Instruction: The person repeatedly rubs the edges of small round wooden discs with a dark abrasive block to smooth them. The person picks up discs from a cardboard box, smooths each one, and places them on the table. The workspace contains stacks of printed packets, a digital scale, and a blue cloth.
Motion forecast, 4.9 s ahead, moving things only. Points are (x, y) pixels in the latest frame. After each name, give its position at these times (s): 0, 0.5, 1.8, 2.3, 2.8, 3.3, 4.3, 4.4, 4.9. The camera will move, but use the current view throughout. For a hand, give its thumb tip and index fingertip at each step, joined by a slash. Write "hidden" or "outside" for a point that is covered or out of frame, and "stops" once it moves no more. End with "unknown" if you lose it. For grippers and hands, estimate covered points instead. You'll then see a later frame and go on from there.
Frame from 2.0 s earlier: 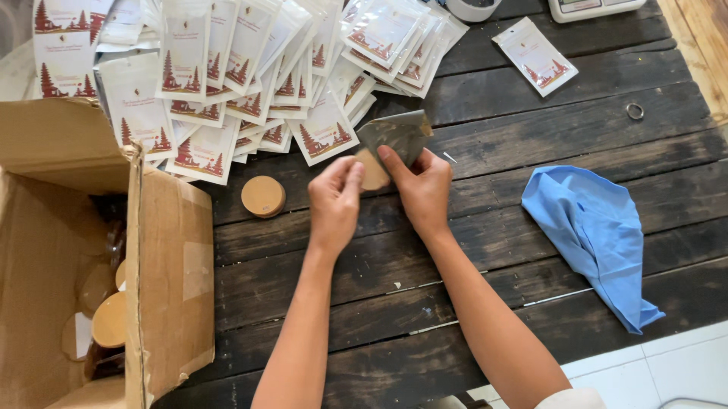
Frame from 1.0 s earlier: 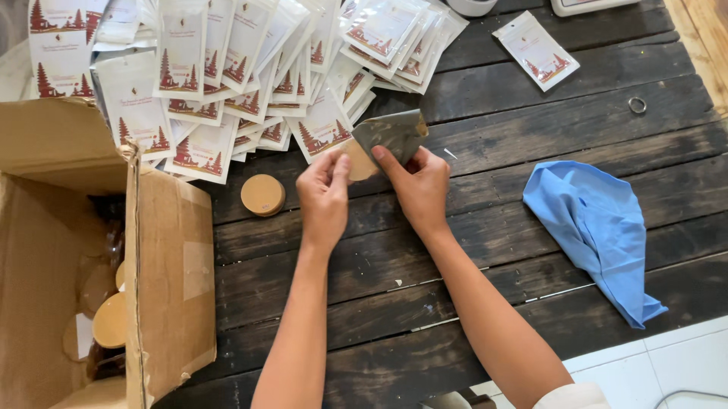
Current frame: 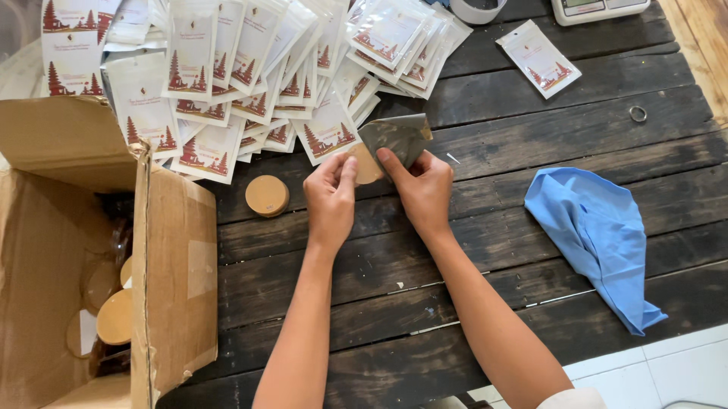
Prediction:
round wooden disc: (364, 164) (377, 169) (378, 171) (371, 170) (373, 170) (376, 175) (376, 174) (365, 166) (382, 176)
left hand: (356, 163)/(367, 159) (366, 167)/(377, 165) (369, 170)/(378, 169) (362, 169)/(372, 169) (363, 167)/(375, 168) (367, 172)/(377, 172) (368, 172)/(379, 172) (355, 165)/(367, 164) (375, 173)/(385, 175)

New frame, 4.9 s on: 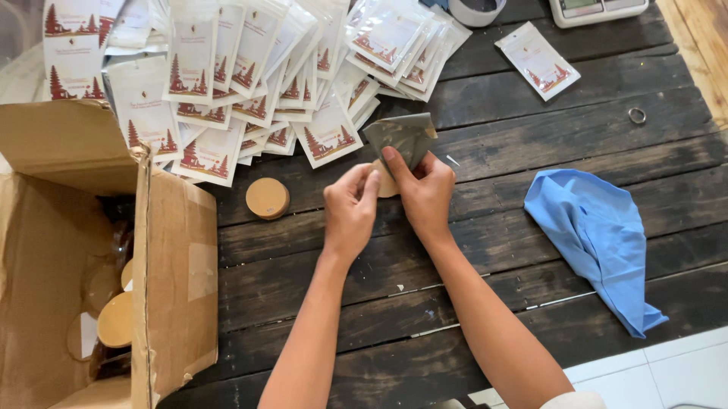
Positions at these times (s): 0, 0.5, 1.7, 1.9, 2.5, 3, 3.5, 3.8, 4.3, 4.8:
folded dark sandpaper: (402, 136) (395, 139) (415, 137) (413, 137) (412, 139) (419, 163) (420, 175) stops
round wooden disc: (384, 177) (358, 166) (329, 153) (325, 150) (275, 167) (265, 178) (265, 178) (264, 177) (270, 172) (275, 175)
left hand: (377, 174)/(386, 177) (348, 164)/(359, 164) (325, 156)/(328, 147) (316, 152)/(313, 154) (266, 189)/(257, 179) (249, 199)/(254, 200) (252, 200)/(259, 213) (257, 195)/(262, 211) (294, 205)/(258, 175) (294, 205)/(272, 169)
right hand: (388, 150)/(397, 172) (377, 154)/(389, 172) (405, 138)/(401, 164) (403, 139)/(399, 164) (402, 144)/(400, 164) (408, 166)/(406, 184) (409, 179)/(408, 197) (409, 179)/(408, 198) (408, 182)/(407, 200) (408, 176)/(407, 195)

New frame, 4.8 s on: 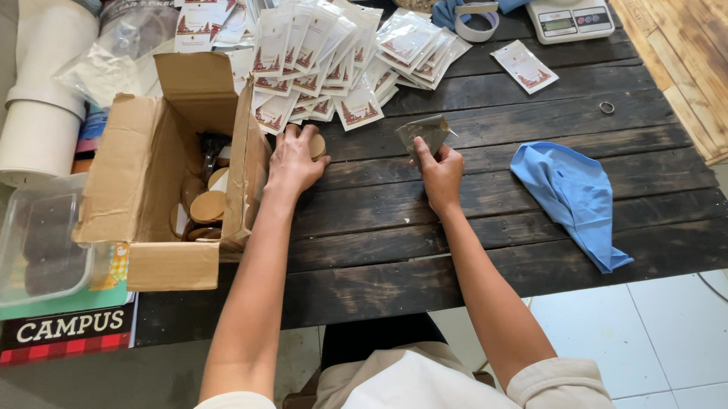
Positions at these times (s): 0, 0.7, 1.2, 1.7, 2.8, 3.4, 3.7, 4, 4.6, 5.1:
round wooden disc with white strip: (208, 206) (208, 206) (208, 206) (208, 206) (224, 202) (213, 191) (222, 202) stops
left hand: (328, 161)/(315, 132) (333, 159)/(322, 136) (327, 152)/(319, 141) (326, 153)/(320, 143) (224, 221)/(207, 196) (175, 219)/(212, 182) (176, 207)/(199, 173) (235, 228)/(228, 189) (218, 146)/(216, 152) (195, 144)/(200, 151)

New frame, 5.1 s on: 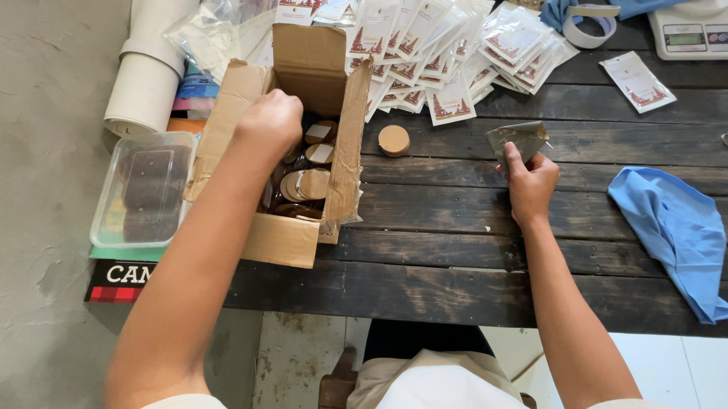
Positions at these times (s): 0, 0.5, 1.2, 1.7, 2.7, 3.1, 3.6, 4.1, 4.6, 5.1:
folded dark sandpaper: (518, 141) (521, 142) (510, 120) (509, 116) (498, 120) (498, 118) (506, 117) stops
round wooden disc: hidden (430, 116) (471, 133) (480, 138) (468, 128) (463, 126) (476, 132) stops
left hand: (285, 117)/(287, 125) (413, 100)/(418, 109) (469, 132)/(470, 121) (477, 132)/(482, 128) (464, 122)/(471, 120) (457, 122)/(463, 121) (469, 129)/(475, 127) stops
right hand: (507, 143)/(505, 159) (514, 146)/(508, 157) (494, 129)/(503, 135) (493, 122)/(503, 138) (485, 130)/(495, 145) (485, 129)/(494, 144) (490, 124)/(498, 142) (492, 123)/(499, 140) (488, 125)/(495, 144) (490, 121)/(498, 139)

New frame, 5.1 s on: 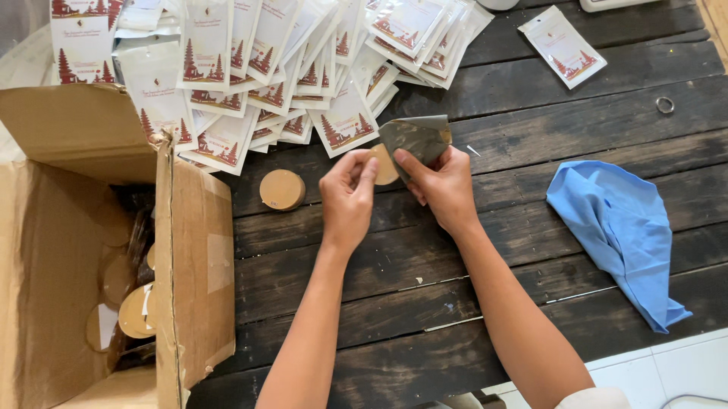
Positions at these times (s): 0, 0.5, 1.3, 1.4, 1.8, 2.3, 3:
folded dark sandpaper: (416, 140) (415, 141) (413, 140) (417, 139) (423, 137) (414, 137) (438, 126)
round wooden disc: (382, 165) (380, 165) (377, 162) (383, 165) (392, 169) (379, 166) (398, 150)
left hand: (373, 160)/(381, 157) (370, 161)/(377, 157) (364, 159)/(372, 154) (371, 163)/(380, 160) (385, 165)/(390, 161) (370, 161)/(377, 156) (400, 168)/(397, 145)
right hand: (395, 149)/(410, 171) (396, 151)/(413, 176) (397, 151)/(411, 176) (398, 149)/(412, 169) (404, 146)/(417, 172) (393, 149)/(408, 168) (417, 137)/(424, 155)

